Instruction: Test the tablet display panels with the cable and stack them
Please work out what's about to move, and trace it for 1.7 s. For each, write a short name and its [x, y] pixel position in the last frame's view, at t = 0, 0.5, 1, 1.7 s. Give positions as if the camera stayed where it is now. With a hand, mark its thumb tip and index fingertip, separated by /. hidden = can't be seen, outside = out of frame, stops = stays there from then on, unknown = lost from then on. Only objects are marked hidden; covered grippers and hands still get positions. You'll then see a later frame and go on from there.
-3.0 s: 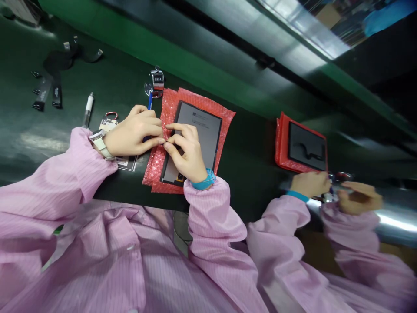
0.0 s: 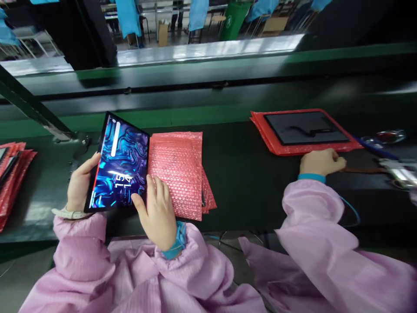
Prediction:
tablet display panel: [121, 163] [132, 164] [144, 166] [138, 169]
right hand: [133, 194]/[148, 175] [142, 200]/[162, 169] [125, 208]/[148, 160] [151, 207]/[147, 200]

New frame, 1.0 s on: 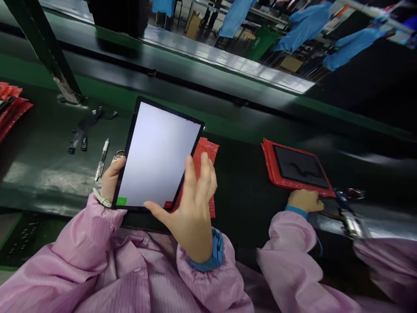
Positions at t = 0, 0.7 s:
right hand: [143, 198]/[186, 155] [178, 206]/[176, 197]

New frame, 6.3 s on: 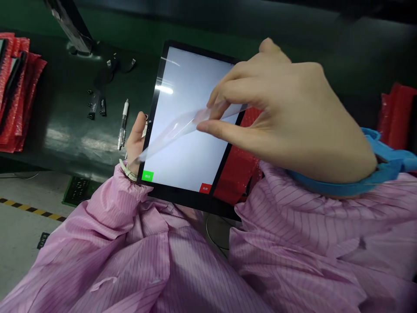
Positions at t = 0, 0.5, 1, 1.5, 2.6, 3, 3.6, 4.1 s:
tablet display panel: [190, 123] [191, 123] [186, 129] [184, 127] [171, 150] [198, 149] [223, 147] [246, 159]
clear protective film: [182, 129] [190, 73] [174, 106] hidden hidden hidden hidden hidden
left hand: [141, 114]/[161, 111] [134, 112]/[159, 108] [136, 114]/[166, 115] [136, 129]/[173, 131] [157, 126]/[203, 153] [216, 128]/[286, 119] [156, 156]/[160, 147] [153, 160]/[156, 149]
right hand: [196, 125]/[214, 127] [222, 79]/[221, 94] [218, 136]/[209, 135] unknown

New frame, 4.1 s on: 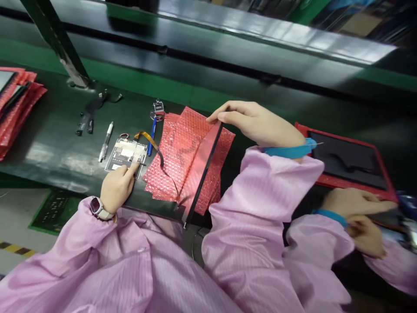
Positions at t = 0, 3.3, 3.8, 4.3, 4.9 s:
tablet display panel: [204, 172] [201, 143] [201, 143] [201, 143] [187, 158]
orange flex test cable: [148, 137] hidden hidden [148, 141] [144, 118]

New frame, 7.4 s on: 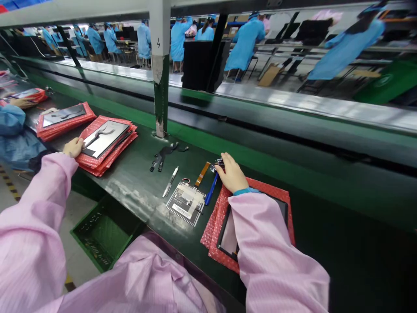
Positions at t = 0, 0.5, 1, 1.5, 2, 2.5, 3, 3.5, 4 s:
orange flex test cable: [203, 174] [203, 174] [203, 174] [203, 174] [203, 164] [205, 170] stops
blue pen: [211, 189] [211, 189] [211, 189] [211, 189] [211, 189] [211, 189] [227, 170] [269, 223] [352, 265]
blue pen cap: hidden hidden hidden hidden hidden hidden hidden [248, 228] [210, 224]
display panels stacked with red bubble wrap: [251, 226] [251, 226] [254, 233] [257, 223] [263, 219] stops
left hand: [86, 135]/[97, 149] [101, 139]/[97, 132] [218, 243]/[222, 231] [227, 231]/[229, 226] [205, 169]/[207, 154] [223, 169]/[214, 154] [226, 184]/[219, 185] [257, 222]/[248, 237] [214, 228]/[212, 223]
right hand: [217, 165]/[220, 153] [214, 168]/[223, 154] [269, 199]/[275, 193] [274, 195]/[280, 189] [242, 211]/[258, 192] [241, 214]/[258, 193] [242, 198]/[248, 191] [269, 204]/[259, 226] [361, 247]/[320, 242]

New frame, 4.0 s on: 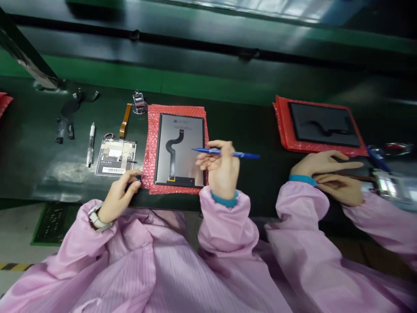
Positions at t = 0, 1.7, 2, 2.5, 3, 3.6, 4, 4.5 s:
blue pen: [226, 153] outside outside [215, 175] [326, 215] [203, 210] [214, 195] [204, 176]
blue pen cap: [137, 177] hidden hidden hidden hidden hidden [146, 203] [147, 202]
display panels stacked with red bubble wrap: hidden outside outside [131, 141] [254, 164] [258, 168] stops
left hand: [139, 180]/[141, 175] outside outside [107, 156]/[122, 150] [268, 162]/[254, 169] [171, 210]/[171, 213] [149, 204]/[153, 202] [154, 197]/[157, 192]
right hand: [227, 139]/[211, 147] outside outside [200, 170]/[189, 168] [305, 194]/[309, 186] [199, 204]/[189, 187] [198, 180]/[190, 177] [185, 163]/[190, 177]

